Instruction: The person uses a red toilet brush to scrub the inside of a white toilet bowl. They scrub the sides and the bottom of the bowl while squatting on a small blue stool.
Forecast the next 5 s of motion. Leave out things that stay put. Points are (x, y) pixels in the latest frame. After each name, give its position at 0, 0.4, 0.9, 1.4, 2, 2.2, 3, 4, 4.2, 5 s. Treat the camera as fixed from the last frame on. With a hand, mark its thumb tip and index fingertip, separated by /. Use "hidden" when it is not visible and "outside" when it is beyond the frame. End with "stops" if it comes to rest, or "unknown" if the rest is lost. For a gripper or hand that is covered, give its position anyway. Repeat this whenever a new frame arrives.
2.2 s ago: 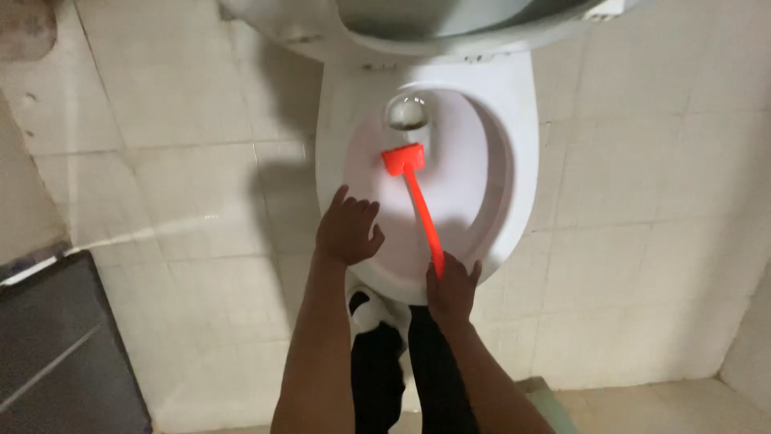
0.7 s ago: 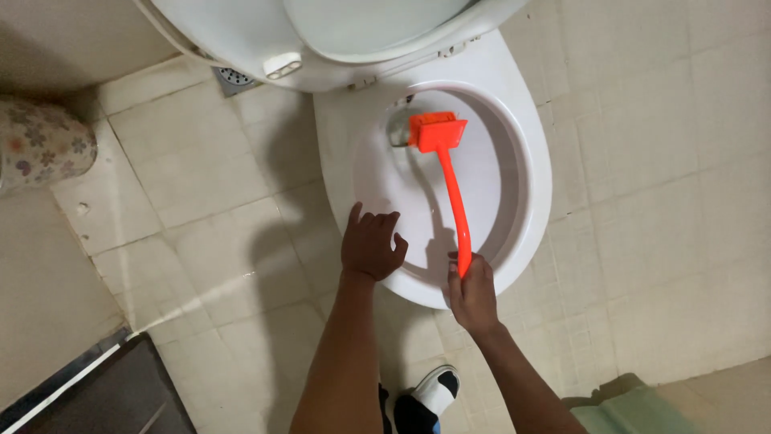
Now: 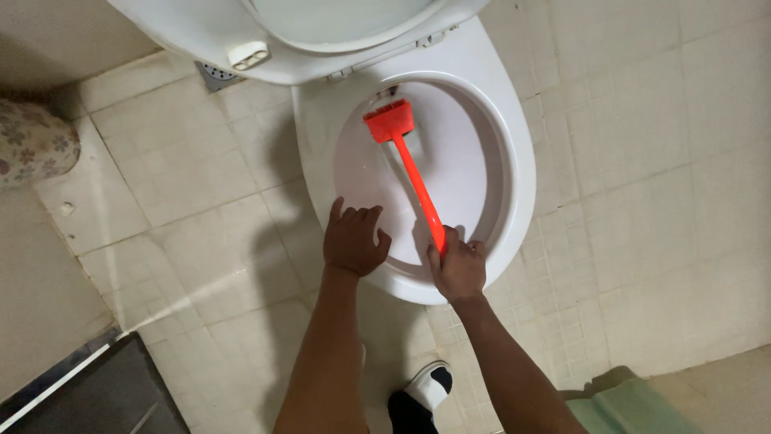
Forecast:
red toilet brush: (410, 166) (415, 157) (425, 165) (428, 165) (433, 162) (441, 201) (443, 254) (388, 222) (393, 265) (381, 242)
left hand: (380, 232)/(379, 208) (380, 229)/(379, 205) (384, 233)/(383, 216) (384, 234)/(383, 220) (381, 225)/(376, 217) (376, 219)/(370, 211) (371, 214)/(367, 208) (376, 212)/(373, 197) (375, 212)/(374, 200) (376, 223)/(378, 201)
right hand: (432, 243)/(444, 232) (432, 237)/(444, 224) (440, 243)/(452, 228) (441, 242)/(452, 231) (437, 241)/(453, 222) (441, 270)/(461, 243) (434, 324)/(459, 293) (393, 282)/(409, 253) (397, 320)/(413, 291) (387, 300)/(404, 268)

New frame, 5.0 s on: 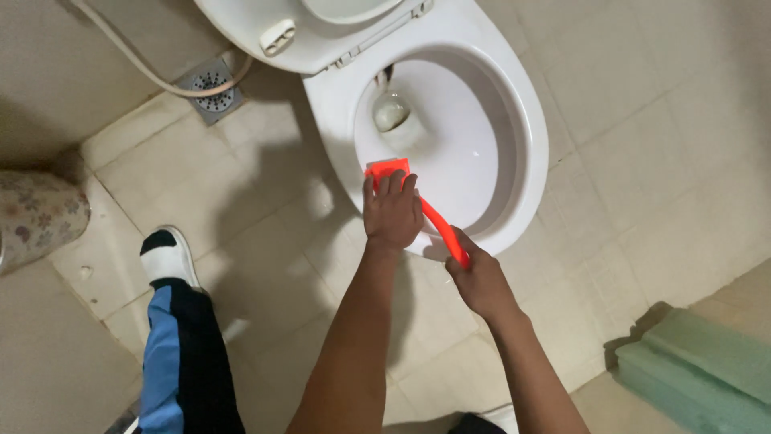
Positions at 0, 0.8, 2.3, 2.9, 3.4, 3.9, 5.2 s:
red toilet brush: (429, 211) (408, 165) (408, 79) (456, 88) (463, 112) (425, 144) (425, 161)
left hand: (419, 196)/(415, 176) (382, 159)/(383, 132) (383, 146)/(387, 110) (383, 148)/(389, 111) (380, 149)/(386, 114) stops
right hand: (451, 264)/(458, 231) (430, 204)/(438, 229) (426, 126)/(439, 165) (467, 145)/(478, 174) (468, 162)/(474, 198) (435, 182)/(438, 216) (427, 223)/(445, 259)

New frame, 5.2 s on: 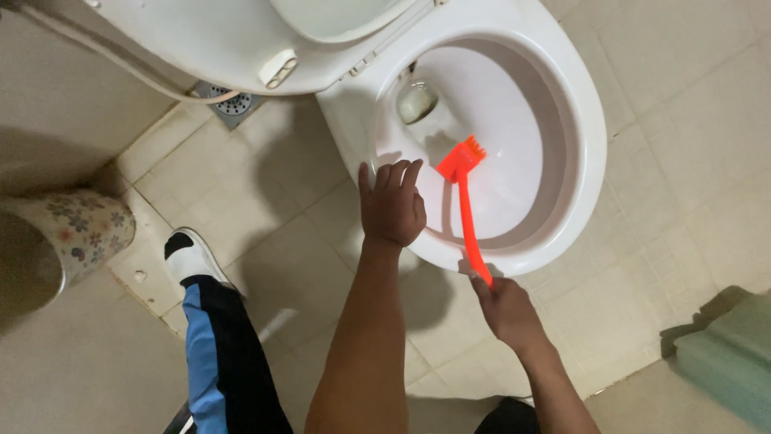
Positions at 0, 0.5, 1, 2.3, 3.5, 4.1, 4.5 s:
red toilet brush: (465, 203) (469, 192) (482, 168) (473, 183) (493, 188) (480, 178) (451, 165)
left hand: (413, 194)/(416, 161) (410, 193)/(414, 160) (410, 192)/(414, 160) (411, 192)/(414, 161) (420, 197)/(426, 170) (405, 209)/(416, 185) (406, 195)/(414, 174)
right hand: (471, 271)/(491, 308) (475, 236)/(482, 269) (486, 214)/(487, 247) (538, 263)/(500, 214) (552, 286)/(521, 225) (498, 283)/(481, 217) (499, 238)/(474, 185)

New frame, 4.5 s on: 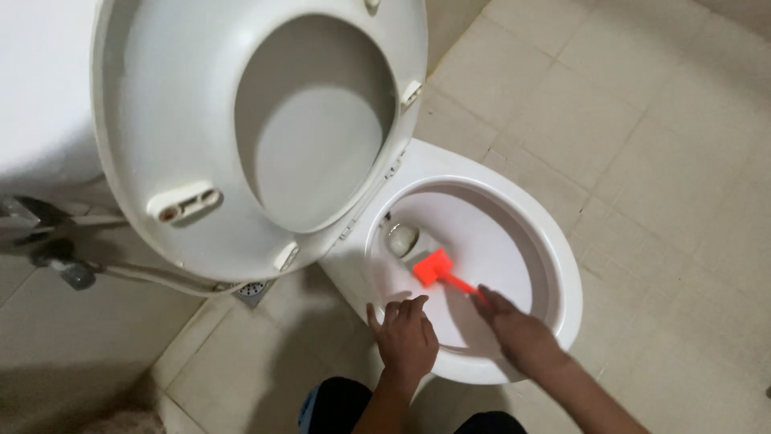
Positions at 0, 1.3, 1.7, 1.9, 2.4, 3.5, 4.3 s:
red toilet brush: (449, 278) (469, 330) (499, 347) (513, 344) (495, 311) (450, 292) (446, 311)
left hand: (421, 317)/(422, 298) (439, 332)/(421, 304) (432, 317)/(423, 307) (428, 315)/(419, 308) (421, 310)/(414, 304) (424, 309)/(414, 303) (395, 301)/(391, 280)
right hand: (512, 331)/(474, 290) (530, 387)/(491, 341) (571, 424)/(528, 364) (575, 417)/(538, 361) (544, 366)/(515, 326) (504, 333)/(470, 296) (506, 356)/(469, 314)

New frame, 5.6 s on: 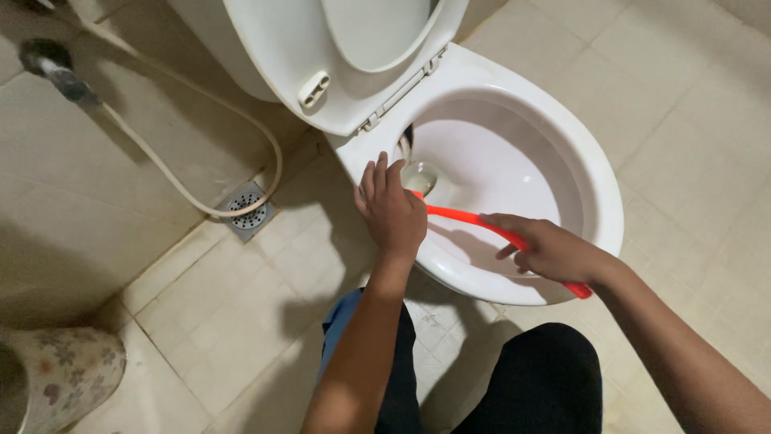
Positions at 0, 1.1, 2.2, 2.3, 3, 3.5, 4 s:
red toilet brush: (464, 217) (459, 143) (520, 226) (530, 231) (558, 213) (544, 226) (541, 243)
left hand: (406, 193)/(401, 162) (403, 192)/(400, 165) (449, 211)/(434, 203) (449, 211)/(432, 205) (453, 209)/(439, 199) (451, 203)/(438, 197) (451, 201)/(438, 198)
right hand: (520, 263)/(482, 214) (498, 216)/(481, 165) (582, 288)/(550, 240) (595, 294)/(556, 243) (593, 287)/(570, 239) (589, 306)/(561, 254) (605, 331)/(566, 271)

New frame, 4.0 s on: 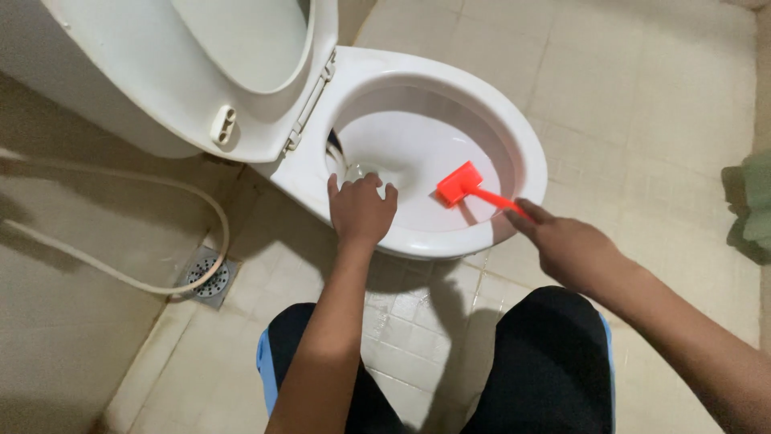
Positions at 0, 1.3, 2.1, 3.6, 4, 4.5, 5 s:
red toilet brush: (481, 193) (428, 180) (420, 190) (444, 196) (451, 188) (435, 195) (436, 195)
right hand: (559, 248)/(511, 210) (503, 196)/(451, 181) (493, 209)/(446, 193) (506, 231)/(463, 206) (505, 228)/(474, 201) (509, 223)/(461, 204) (515, 215)/(463, 202)

